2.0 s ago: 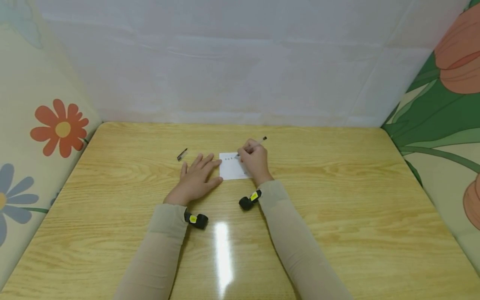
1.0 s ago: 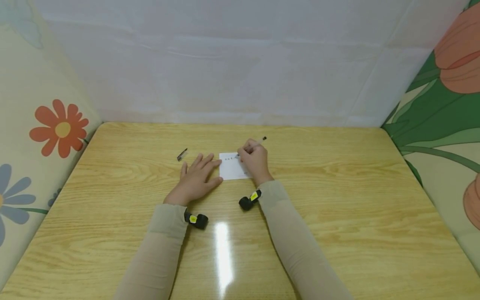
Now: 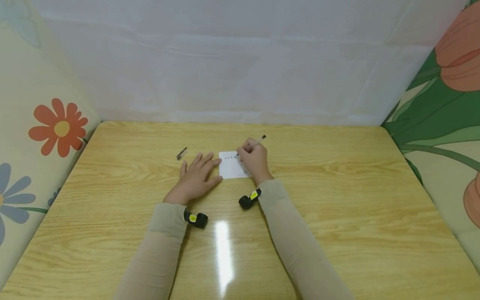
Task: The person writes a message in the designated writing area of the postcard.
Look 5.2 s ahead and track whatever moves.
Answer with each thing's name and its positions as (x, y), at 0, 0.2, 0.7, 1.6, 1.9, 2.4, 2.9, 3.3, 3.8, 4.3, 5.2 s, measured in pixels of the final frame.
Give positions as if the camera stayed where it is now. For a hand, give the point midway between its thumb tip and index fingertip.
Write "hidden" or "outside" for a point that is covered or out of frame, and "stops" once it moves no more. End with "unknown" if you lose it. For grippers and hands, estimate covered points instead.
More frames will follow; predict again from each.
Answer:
clear pen with black grip: (251, 146) (251, 146) (252, 146) (251, 147) (251, 146) (252, 146) (251, 147) (251, 146) (258, 144) (270, 145) (266, 152)
right hand: (225, 150) (225, 150) (227, 150) (225, 150) (226, 150) (227, 150) (226, 150) (226, 150) (231, 145) (241, 147) (237, 153)

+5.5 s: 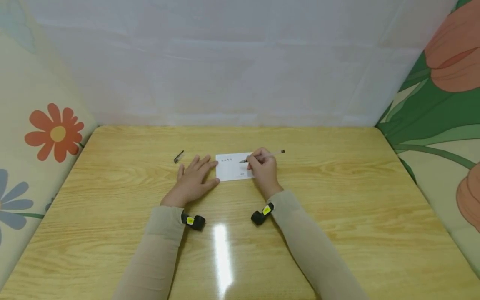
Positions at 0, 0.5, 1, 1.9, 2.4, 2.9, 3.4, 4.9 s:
clear pen cap with black clip: (179, 157) (179, 157) (179, 157) (179, 157) (178, 156) (178, 156) (179, 156) (188, 150)

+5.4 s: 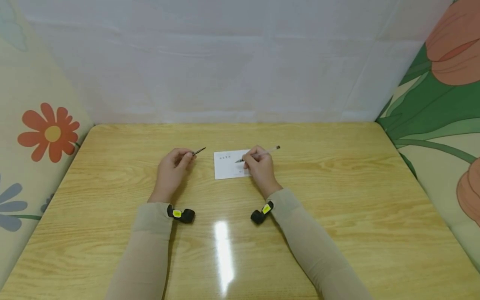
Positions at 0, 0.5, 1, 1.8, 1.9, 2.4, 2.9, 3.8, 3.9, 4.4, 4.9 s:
clear pen cap with black clip: (199, 152) (211, 156) (217, 159) (225, 164) stops
left hand: (178, 153) (189, 157) (196, 160) (204, 165) stops

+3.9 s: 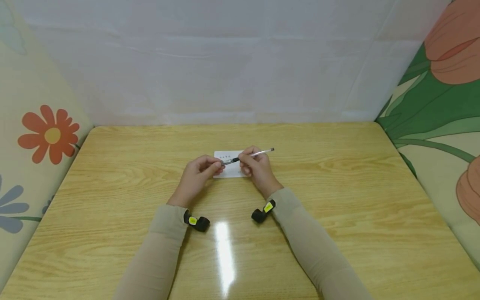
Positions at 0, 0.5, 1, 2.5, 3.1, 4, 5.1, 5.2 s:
clear pen with black grip: (250, 156) (249, 157) (249, 158) (230, 160) (229, 168) (231, 167) (262, 149) (266, 149)
clear pen cap with black clip: (227, 162) (226, 163) (227, 164) (207, 152) (209, 153) (212, 153) (249, 132) (254, 131)
left hand: (207, 164) (206, 165) (206, 166) (187, 149) (192, 149) (195, 150) (190, 152) (190, 152)
right hand: (226, 156) (225, 158) (225, 159) (220, 160) (213, 166) (213, 165) (243, 146) (247, 145)

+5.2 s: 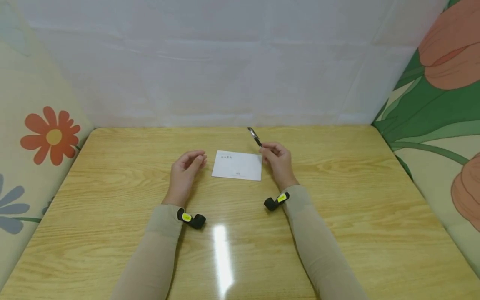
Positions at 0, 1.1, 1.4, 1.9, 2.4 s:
clear pen with black grip: (265, 151) (281, 153) stops
clear pen cap with black clip: (253, 133) (272, 137) stops
left hand: (189, 154) (188, 156) (188, 157) (194, 162) (196, 166)
right hand: (246, 147) (262, 147) stops

